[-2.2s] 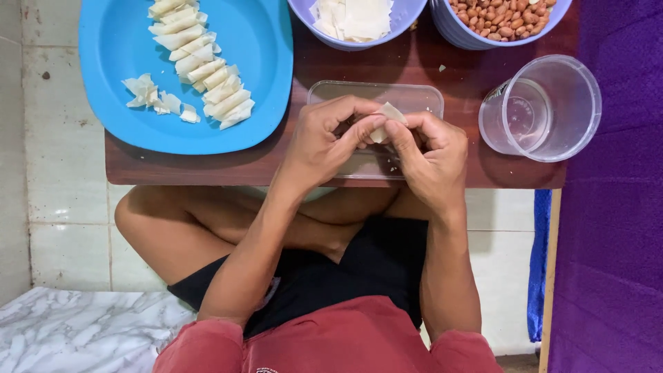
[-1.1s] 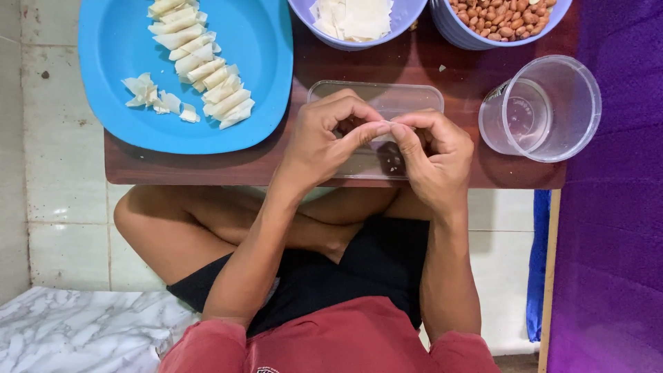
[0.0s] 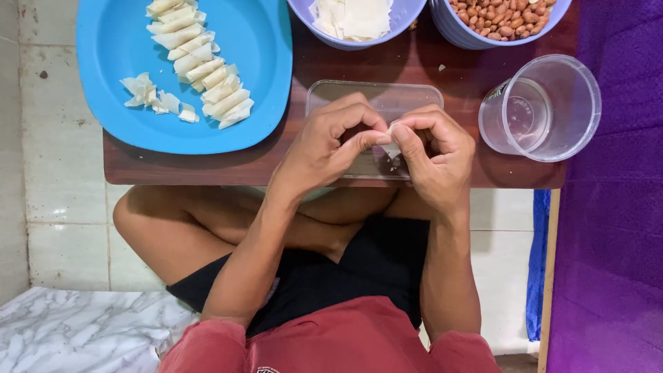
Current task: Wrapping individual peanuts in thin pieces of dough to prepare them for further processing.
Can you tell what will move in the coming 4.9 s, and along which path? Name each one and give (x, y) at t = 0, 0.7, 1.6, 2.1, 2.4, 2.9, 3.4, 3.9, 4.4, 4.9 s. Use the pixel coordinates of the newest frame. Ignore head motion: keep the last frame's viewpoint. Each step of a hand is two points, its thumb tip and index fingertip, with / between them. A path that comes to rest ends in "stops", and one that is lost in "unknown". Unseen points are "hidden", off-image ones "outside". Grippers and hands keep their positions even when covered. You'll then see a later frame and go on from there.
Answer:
thin white dough wrapper: (391, 141) (381, 142) (371, 152) (370, 150) (372, 152) (385, 128) (391, 133) (398, 139) (397, 139) (394, 123)
left hand: (390, 136)/(385, 139) (384, 126)/(381, 137) (386, 126)/(353, 153) (389, 127)/(358, 151) (386, 124)/(359, 151) (385, 124)/(376, 134) (385, 129)/(384, 136) (397, 151)/(389, 155) (398, 157)/(385, 158) (394, 143)/(381, 145)
right hand: (396, 126)/(394, 133) (395, 127)/(394, 124) (387, 134)/(391, 111) (387, 137)/(392, 109) (382, 139)/(393, 103) (391, 132)/(415, 86) (409, 121)/(428, 81) (412, 119)/(429, 83) (417, 118)/(434, 80) (405, 123)/(427, 82)

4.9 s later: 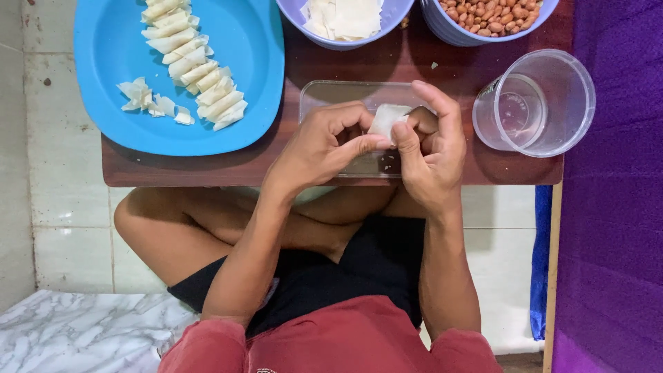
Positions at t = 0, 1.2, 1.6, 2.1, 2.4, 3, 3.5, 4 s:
thin white dough wrapper: (388, 122) (380, 128) (370, 130) (377, 135) (373, 137) (380, 129) (366, 141) (367, 148)
left hand: (388, 143)/(375, 145) (381, 131)/(369, 144) (379, 127)/(366, 142) (383, 136)/(362, 151) (377, 128)/(361, 148) (372, 115)/(360, 144) (381, 124)/(366, 143) (374, 119)/(364, 139)
right hand: (399, 122)/(421, 81) (393, 129)/(422, 82) (384, 131)/(404, 84) (400, 124)/(428, 79) (392, 127)/(416, 85) (395, 130)/(423, 79) (384, 134)/(405, 84) (383, 139)/(399, 87)

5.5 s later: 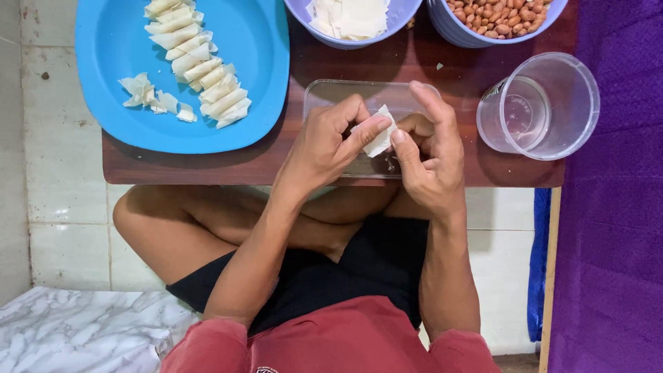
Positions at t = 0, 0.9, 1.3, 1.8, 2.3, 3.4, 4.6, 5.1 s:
thin white dough wrapper: (379, 133) (387, 123) (393, 124) (390, 131) (389, 136) (378, 143) (364, 142) (364, 136)
left hand: (387, 122)/(366, 138) (376, 120)/(370, 69) (383, 125)/(386, 124) (388, 131)/(383, 130) (388, 132)/(384, 130) (386, 133)/(359, 153) (368, 168)/(362, 144) (362, 159)/(366, 149)
right hand: (397, 127)/(418, 76) (390, 135)/(423, 77) (388, 129)/(418, 81) (396, 122)/(422, 82) (401, 122)/(425, 83) (383, 123)/(385, 94) (426, 141)/(436, 94) (412, 121)/(408, 110)

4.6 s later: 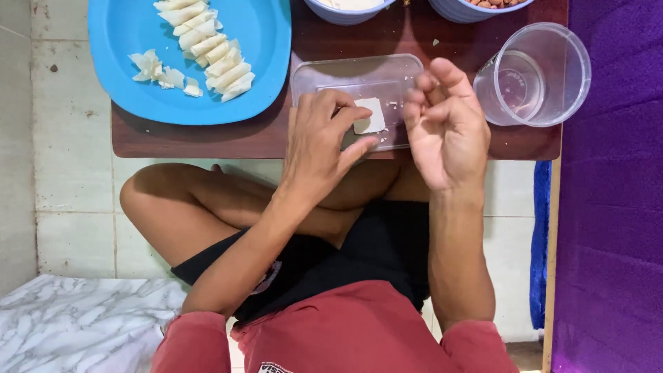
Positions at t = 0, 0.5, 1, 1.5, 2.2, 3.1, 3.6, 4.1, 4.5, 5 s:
left hand: (373, 141)/(367, 116) (367, 133)/(371, 122) (361, 131)/(361, 132) (363, 133)/(359, 133) (365, 133)/(359, 131) (363, 127)/(361, 122) (363, 120)/(358, 122) (369, 121)/(365, 121) (368, 118)/(365, 119) (365, 117)/(363, 116)
right hand: (430, 114)/(440, 66) (416, 91)/(412, 83) (386, 124)/(384, 110) (376, 123)/(372, 122) (372, 130)/(372, 120) (370, 121)/(368, 119) (368, 118)/(368, 119) (372, 115)/(373, 116) (371, 112)/(374, 113) (368, 111)/(370, 115)

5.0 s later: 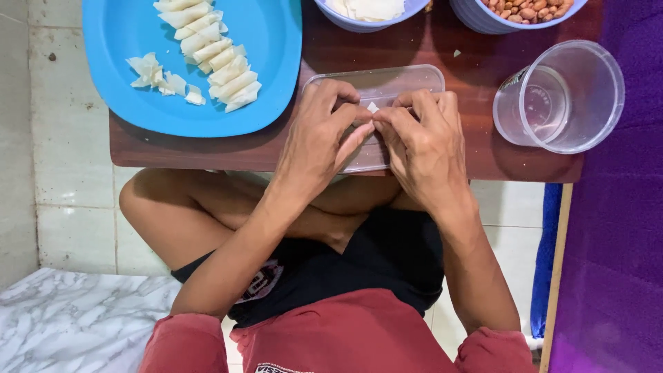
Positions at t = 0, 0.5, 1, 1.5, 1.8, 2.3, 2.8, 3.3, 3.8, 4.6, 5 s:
thin white dough wrapper: (373, 110) (372, 111) (374, 119) (386, 109) (380, 99) (386, 94) (400, 92) (495, 115) (496, 115) (495, 117) (501, 125)
left hand: (372, 123)/(370, 121) (372, 122)/(367, 120) (371, 122)/(382, 104) (386, 112)/(385, 103) (384, 107)/(377, 103) (389, 104)/(390, 98) (401, 104)/(397, 96) (490, 121)/(492, 124) (492, 125)/(497, 120) (494, 125)/(494, 125) (495, 132)/(500, 130)
right hand: (376, 117)/(378, 121) (375, 123)/(374, 119) (381, 118)/(377, 118) (395, 104)/(385, 101) (388, 109)/(383, 98) (400, 102)/(394, 95) (470, 113)/(457, 98) (555, 110)/(547, 119) (515, 153)/(522, 119) (497, 139)/(511, 117) (552, 155)/(574, 120)

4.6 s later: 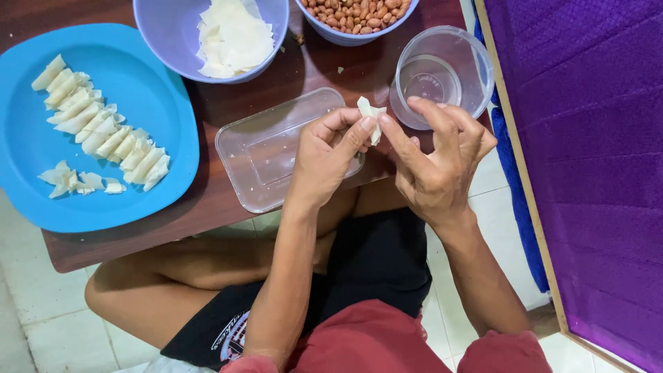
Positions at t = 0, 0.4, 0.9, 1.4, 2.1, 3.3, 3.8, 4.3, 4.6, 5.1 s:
thin white dough wrapper: (370, 118) (376, 123) (372, 126) (367, 128) (361, 137) (265, 184) (107, 214) (102, 202) (106, 199) (102, 197)
left hand: (370, 125)/(374, 124) (373, 131)/(378, 127) (377, 135)/(379, 131) (381, 144)/(374, 134) (375, 146)/(366, 131) (269, 193)/(268, 178) (57, 227)/(51, 215) (100, 208)/(94, 198) (103, 206)/(98, 199) (99, 210)/(88, 197)
right hand: (384, 134)/(380, 114) (422, 136)/(419, 103) (392, 137)/(381, 119) (385, 143)/(371, 126) (370, 142)/(368, 135) (280, 180)/(277, 172) (121, 199)/(101, 202) (117, 193)/(103, 193) (111, 189)/(106, 192) (120, 182)/(103, 185)

